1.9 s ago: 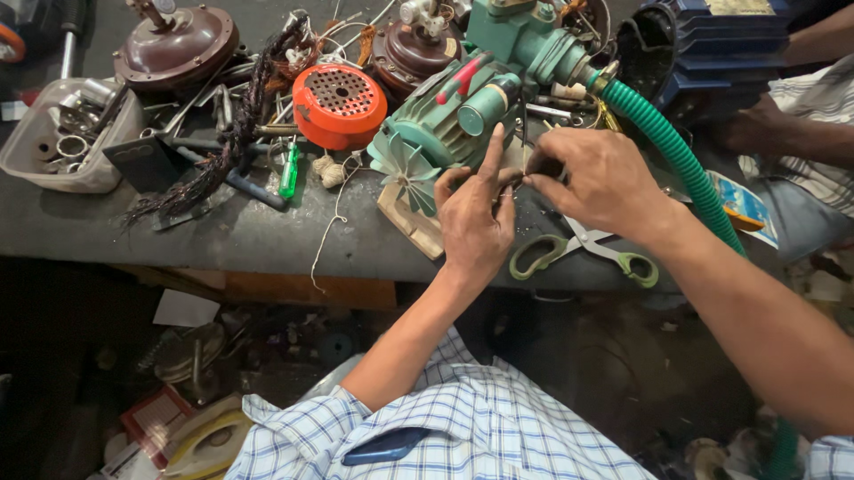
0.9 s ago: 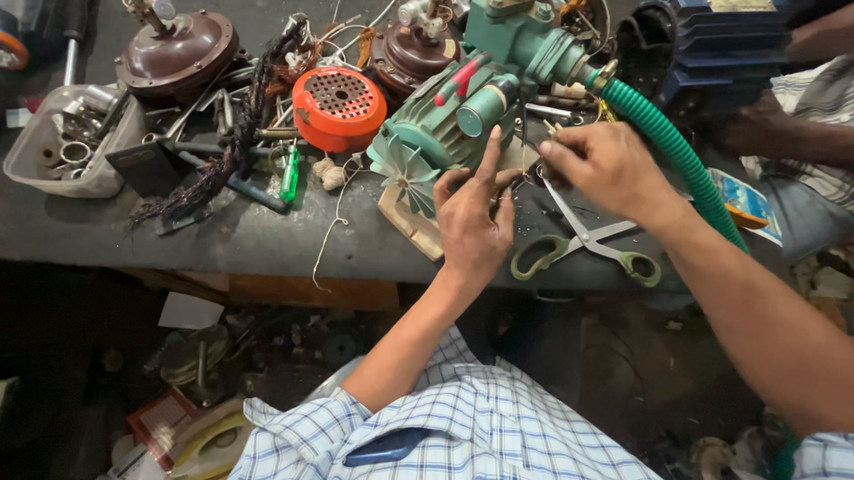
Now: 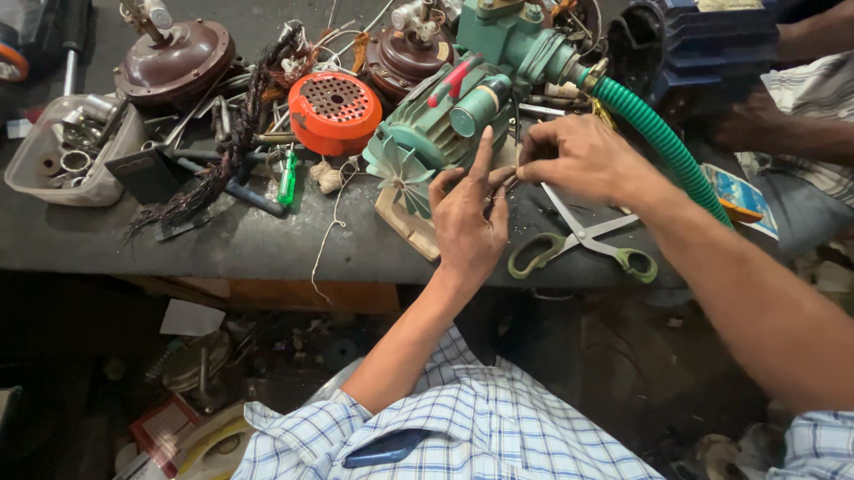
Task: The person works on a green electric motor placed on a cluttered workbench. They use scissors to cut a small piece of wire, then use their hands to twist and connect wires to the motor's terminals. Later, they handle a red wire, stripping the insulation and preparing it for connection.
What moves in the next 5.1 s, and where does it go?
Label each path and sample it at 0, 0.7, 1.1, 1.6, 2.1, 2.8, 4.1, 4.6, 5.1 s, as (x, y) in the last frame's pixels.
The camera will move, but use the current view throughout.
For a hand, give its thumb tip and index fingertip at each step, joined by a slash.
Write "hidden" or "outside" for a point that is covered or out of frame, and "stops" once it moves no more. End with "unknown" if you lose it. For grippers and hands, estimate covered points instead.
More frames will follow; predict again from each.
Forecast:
thin motor lead wires: (512, 177) (513, 180) (515, 181) (514, 181) (528, 186) (534, 193) stops
left hand: (499, 192)/(486, 129) (501, 192)/(488, 132) (501, 194)/(489, 133) (500, 192)/(482, 134) (495, 199)/(481, 142) (498, 200)/(495, 158) (497, 211)/(496, 159) stops
right hand: (521, 173)/(529, 168) (522, 168)/(528, 176) (539, 174)/(532, 164) (523, 172)/(533, 164) (530, 189)/(544, 166) (514, 221)/(517, 210) (518, 211)/(515, 200) (512, 218)/(522, 209) (526, 217)/(513, 214)

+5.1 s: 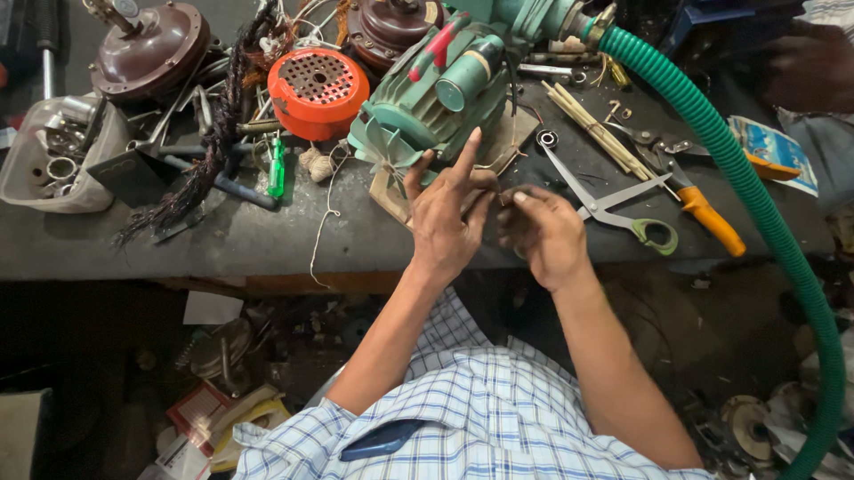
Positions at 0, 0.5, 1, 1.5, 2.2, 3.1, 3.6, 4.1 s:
thin motor lead wires: (500, 180) (498, 179) (497, 174) (499, 178) (524, 198) stops
left hand: (491, 192)/(474, 132) (491, 194)/(473, 135) (488, 192)/(468, 132) (491, 194)/(470, 135) (500, 203)/(497, 144) (524, 296)/(538, 262) (462, 292)/(468, 247) (474, 197)/(480, 102)
right hand: (520, 197)/(506, 194) (505, 201)/(506, 200) (501, 202)/(513, 192) (520, 196)/(511, 191) (552, 252)/(537, 257) (626, 358)/(641, 347) (562, 217)/(573, 205) (547, 219)/(550, 215)

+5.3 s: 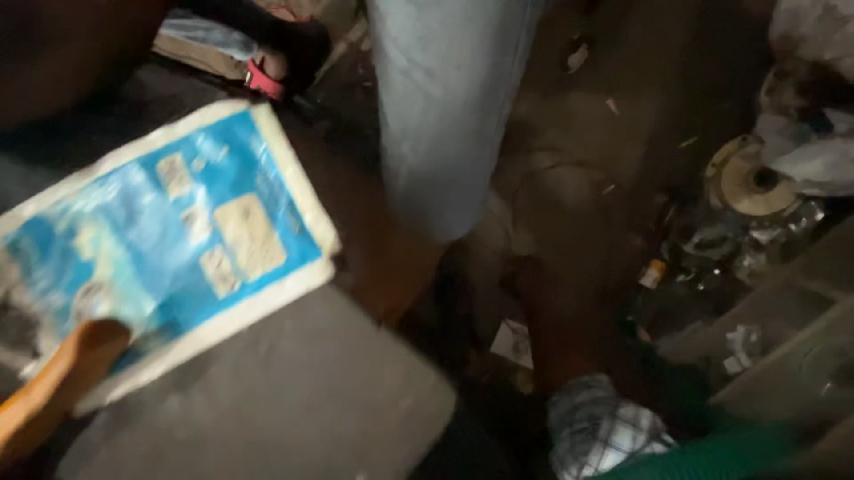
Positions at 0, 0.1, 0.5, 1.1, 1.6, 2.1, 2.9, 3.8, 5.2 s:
red electrical wire: (560, 167) (560, 167) (582, 247) (539, 356) outside outside (525, 452) (596, 413) (419, 356)
left hand: (328, 363)/(268, 378) (335, 374)/(280, 387) (345, 419)/(299, 429) (381, 470)/(363, 451) (440, 437)/(450, 383) (488, 416)/(495, 396) (501, 424)/(529, 402) outside/(576, 443) (426, 387)/(433, 314)
right hand: (508, 257)/(506, 260) (507, 277)/(505, 278) (502, 319)/(501, 318) (485, 406)/(486, 398) (485, 428)/(474, 400) (550, 430)/(550, 416) (511, 477)/(511, 462) (619, 467)/(622, 392) (445, 380)/(443, 333)

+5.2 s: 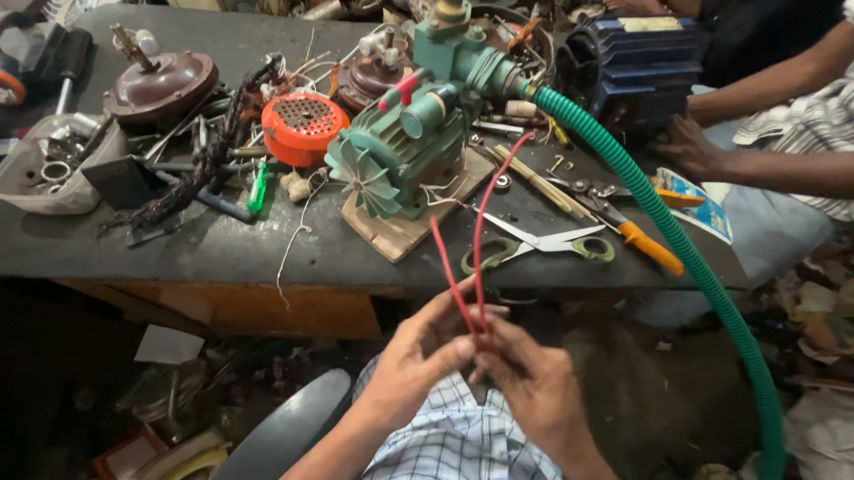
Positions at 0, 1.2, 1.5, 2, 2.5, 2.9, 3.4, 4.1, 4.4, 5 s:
red electrical wire: (478, 307) (489, 409) (490, 401) (493, 393) stops
left hand: (468, 352)/(476, 291) (407, 316)/(431, 299) (409, 309)/(436, 297) (413, 298)/(439, 288) (414, 292)/(439, 283) stops
right hand: (479, 358)/(480, 314) (607, 290)/(602, 243) (616, 288)/(607, 255) (608, 282)/(600, 249) (580, 279)/(574, 250) (552, 266)/(539, 243) (554, 261)/(543, 239) stops

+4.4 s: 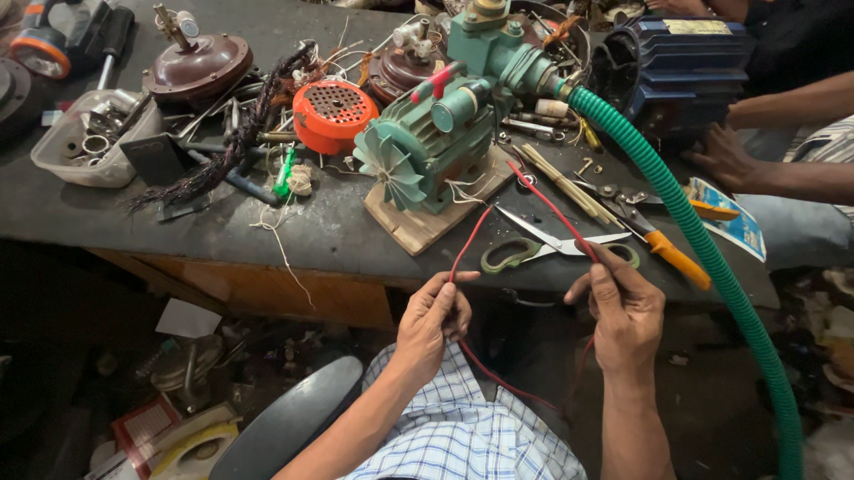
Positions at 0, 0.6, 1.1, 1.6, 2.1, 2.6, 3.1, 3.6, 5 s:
red electrical wire: (514, 389) (514, 388) (510, 388) (496, 385) (485, 386) stops
right hand: (596, 265)/(583, 245) (593, 263)/(580, 243) (592, 265)/(584, 243) (594, 269)/(588, 245) (605, 274)/(600, 251) (592, 274)/(584, 249) (589, 273)/(583, 249) (583, 270)/(576, 248) (591, 270)/(582, 250)

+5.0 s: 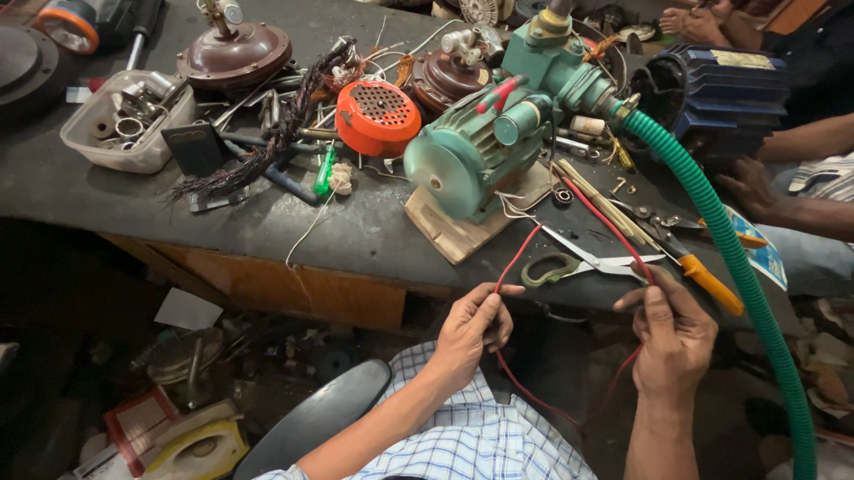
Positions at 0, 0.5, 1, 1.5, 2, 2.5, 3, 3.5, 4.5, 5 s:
red electrical wire: (536, 401) (536, 402) (534, 399) (535, 399) (534, 399) (534, 399) (534, 399) (534, 396) (665, 395) (688, 446)
left hand: (497, 293)/(521, 291) (496, 293)/(519, 291) (495, 293)/(516, 291) (497, 293)/(518, 291) (495, 293)/(517, 292) (494, 294)/(517, 292) (494, 293)/(516, 292) (494, 292)/(514, 290) (638, 359)/(639, 362) (671, 392)/(669, 394)
right hand: (652, 286)/(640, 266) (651, 287)/(641, 266) (644, 286)/(636, 262) (641, 282)/(630, 260) (639, 283)/(626, 262) (639, 285)/(627, 262) (640, 283)/(628, 262) (641, 283)/(631, 260) (652, 400)/(675, 392) (647, 436)/(678, 435)

